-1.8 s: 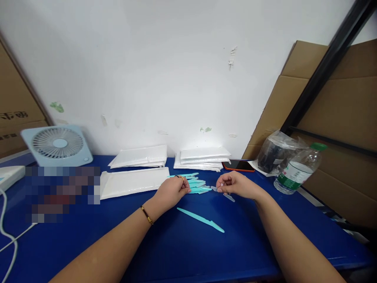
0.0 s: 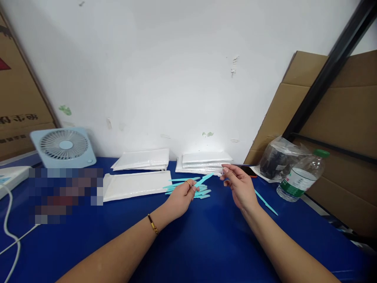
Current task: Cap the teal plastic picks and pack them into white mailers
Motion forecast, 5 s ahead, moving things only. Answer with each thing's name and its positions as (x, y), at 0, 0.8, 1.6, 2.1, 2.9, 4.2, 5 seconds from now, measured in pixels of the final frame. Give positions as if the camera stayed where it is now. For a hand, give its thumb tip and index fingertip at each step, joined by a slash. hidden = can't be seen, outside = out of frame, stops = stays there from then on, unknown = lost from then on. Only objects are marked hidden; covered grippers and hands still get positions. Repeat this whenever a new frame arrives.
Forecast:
white bubble mailer: (137, 186) (137, 186) (137, 186) (137, 186) (137, 186) (164, 207) (181, 204)
bunch of teal plastic picks: (191, 189) (193, 190) (200, 200) (196, 194) (216, 193) (237, 182) (239, 186)
left hand: (197, 186)/(195, 193) (194, 201)/(189, 177) (192, 207)/(193, 201) (207, 189)/(203, 191) (219, 223)/(208, 213) (150, 252)/(162, 244) (185, 218)/(190, 192)
right hand: (226, 170)/(223, 165) (210, 192)/(208, 190) (208, 208)/(202, 197) (185, 174)/(189, 177) (201, 196)/(203, 203) (225, 170)/(222, 172) (236, 167)/(233, 178)

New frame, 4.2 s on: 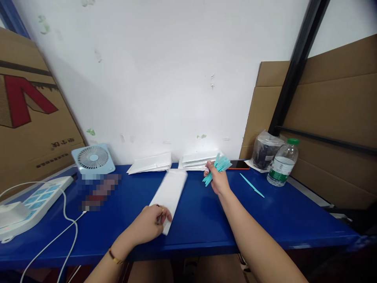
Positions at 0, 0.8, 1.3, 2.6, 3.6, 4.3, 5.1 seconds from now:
white bubble mailer: (168, 197) (182, 193) (184, 193) (194, 181) (192, 222) (186, 161) (201, 154)
left hand: (160, 223)/(168, 219) (184, 201)/(187, 183) (187, 199)/(190, 183) (193, 171)/(195, 160) (181, 258)/(188, 256) (172, 222)/(169, 204) unknown
right hand: (209, 163)/(209, 164) (219, 159)/(218, 169) (212, 163)/(208, 170) (202, 152)/(200, 151) (197, 254)/(200, 250) (202, 147)/(206, 153) (171, 163)/(169, 153)

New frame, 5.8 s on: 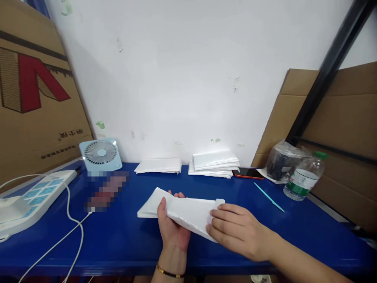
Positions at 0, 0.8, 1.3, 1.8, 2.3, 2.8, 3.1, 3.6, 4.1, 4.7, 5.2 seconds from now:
white bubble mailer: (184, 212) (199, 177) (177, 170) (192, 154) (172, 183) (166, 182) stops
bunch of teal plastic picks: hidden hidden (233, 196) (225, 203) stops
teal plastic pick: hidden hidden hidden hidden (205, 192) (207, 182) (213, 182) (206, 183) (205, 183) hidden hidden
left hand: (165, 195)/(174, 190) (212, 171)/(203, 163) (187, 164)/(180, 158) (207, 162)/(196, 146) (187, 189)/(187, 177) (196, 180)/(195, 174) (206, 183)/(205, 185) (208, 187)/(208, 184) (203, 184)/(202, 183) (203, 186)/(200, 186) (205, 187)/(210, 188)
right hand: (223, 233)/(208, 230) (226, 185)/(226, 193) (237, 178)/(238, 189) (224, 183)/(226, 190) (219, 193)/(218, 194) (219, 182)/(218, 182) (222, 182)/(222, 182) (231, 198)/(229, 194) (231, 186)/(231, 182) (232, 185)/(233, 185) (224, 197)/(224, 194)

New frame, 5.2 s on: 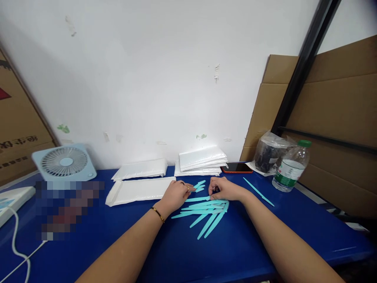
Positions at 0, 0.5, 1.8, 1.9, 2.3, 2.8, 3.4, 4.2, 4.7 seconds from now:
left hand: (190, 191)/(196, 191) (194, 192)/(193, 196) (194, 196)/(195, 187) (194, 196)/(195, 190) (196, 193)/(196, 196) (191, 191)/(191, 192) (201, 203)/(199, 202) (197, 200)/(195, 200) (195, 196)/(194, 194)
right hand: (211, 200)/(211, 196) (211, 191)/(213, 189) (223, 199)/(223, 196) (223, 202)/(223, 198) (215, 191)/(217, 191) (216, 187)/(219, 187) (211, 204)/(212, 200) (208, 208)/(208, 203) (215, 191)/(217, 189)

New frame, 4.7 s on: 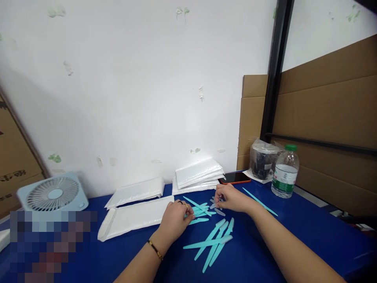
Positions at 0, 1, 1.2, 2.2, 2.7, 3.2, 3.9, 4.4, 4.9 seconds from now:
teal plastic pick: (207, 243) (207, 243) (207, 243) (207, 243) (190, 217) hidden hidden hidden hidden
teal plastic pick: (222, 243) (222, 243) (222, 243) (222, 243) (222, 243) (216, 241) (200, 207) hidden hidden
left hand: (195, 216)/(194, 213) (197, 216)/(198, 217) (193, 213)/(193, 207) (193, 209)/(191, 209) (196, 219)/(194, 220) (198, 222)/(201, 211) (194, 208)/(196, 212) (205, 229)/(206, 211) (203, 218)/(203, 210)
right hand: (216, 208)/(217, 205) (213, 211)/(214, 210) (218, 211)/(217, 208) (217, 212)/(216, 207) (215, 214)/(216, 210) (235, 238)/(229, 228) (213, 207)/(212, 207) (220, 202)/(219, 203) (219, 209)/(215, 207)

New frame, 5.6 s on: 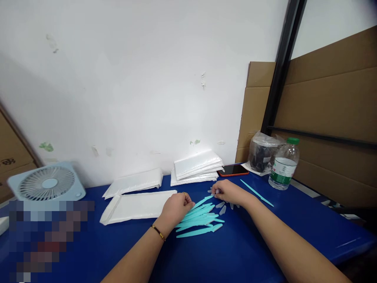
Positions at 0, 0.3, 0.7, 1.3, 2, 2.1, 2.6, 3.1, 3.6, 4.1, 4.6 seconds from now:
teal plastic pick: (200, 203) (200, 203) (198, 201) (198, 200) (198, 195) (198, 195) (198, 195) hidden hidden hidden hidden
left hand: (194, 204)/(190, 207) (193, 208)/(192, 207) (188, 204)/(188, 206) (188, 202)/(188, 203) (189, 205)/(189, 207) (190, 205)/(189, 206) (193, 204)/(191, 204) (188, 200)/(188, 204) (183, 192)/(181, 202) (189, 199)/(188, 196) (189, 203)/(189, 198)
right hand: (218, 196)/(214, 196) (215, 196)/(211, 195) (215, 196)/(212, 196) (211, 197)/(209, 196) (212, 201)/(212, 201) (211, 202)/(209, 201) (213, 201)/(210, 199) (218, 198)/(219, 197) (213, 186)/(212, 190) (210, 196)/(209, 199) (212, 198)/(212, 196)

